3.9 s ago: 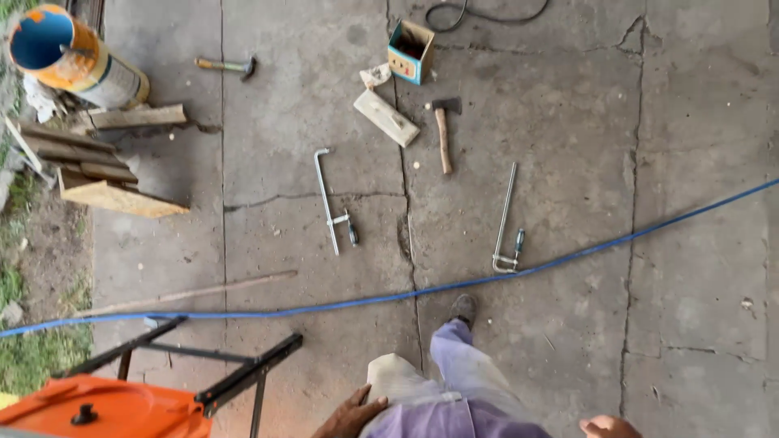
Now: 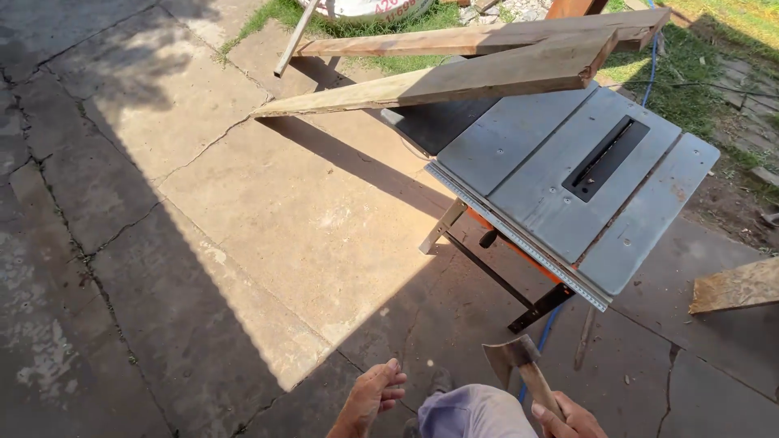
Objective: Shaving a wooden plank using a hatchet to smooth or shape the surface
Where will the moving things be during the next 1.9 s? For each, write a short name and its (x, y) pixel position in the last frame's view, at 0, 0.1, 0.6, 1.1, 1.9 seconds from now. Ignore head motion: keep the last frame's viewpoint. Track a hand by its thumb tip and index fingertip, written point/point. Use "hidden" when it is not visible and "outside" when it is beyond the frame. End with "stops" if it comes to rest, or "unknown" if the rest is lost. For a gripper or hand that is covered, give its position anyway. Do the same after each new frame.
hatchet with wooden handle: (531, 375) (507, 344) (469, 248) (652, 232) (582, 189)
left hand: (391, 362)/(403, 370) (420, 360)/(421, 363) (332, 273)/(327, 280) (277, 259)/(268, 268) (305, 267)/(297, 276)
right hand: (531, 397)/(533, 412) (510, 371)/(510, 373) (461, 254)/(464, 245) (607, 181)/(615, 185) (537, 154)/(552, 144)

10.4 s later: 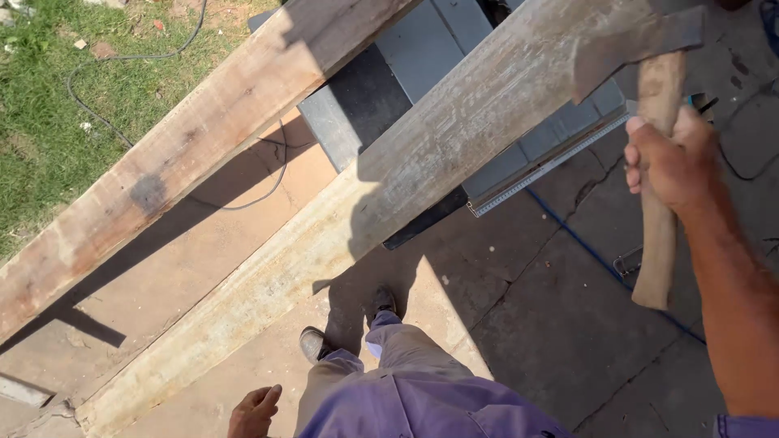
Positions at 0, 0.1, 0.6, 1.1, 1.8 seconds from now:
hatchet with wooden handle: (657, 128) (663, 142) (321, 295) (297, 285) (456, 132)
left hand: (286, 386)/(276, 392) (289, 387)/(281, 395) (338, 286)/(328, 286) (287, 242)/(293, 248) (468, 136)/(446, 127)
right hand: (629, 122)/(633, 136) (636, 120)/(635, 144) (340, 316)/(343, 301) (487, 239)/(480, 223) (505, 158)/(516, 150)

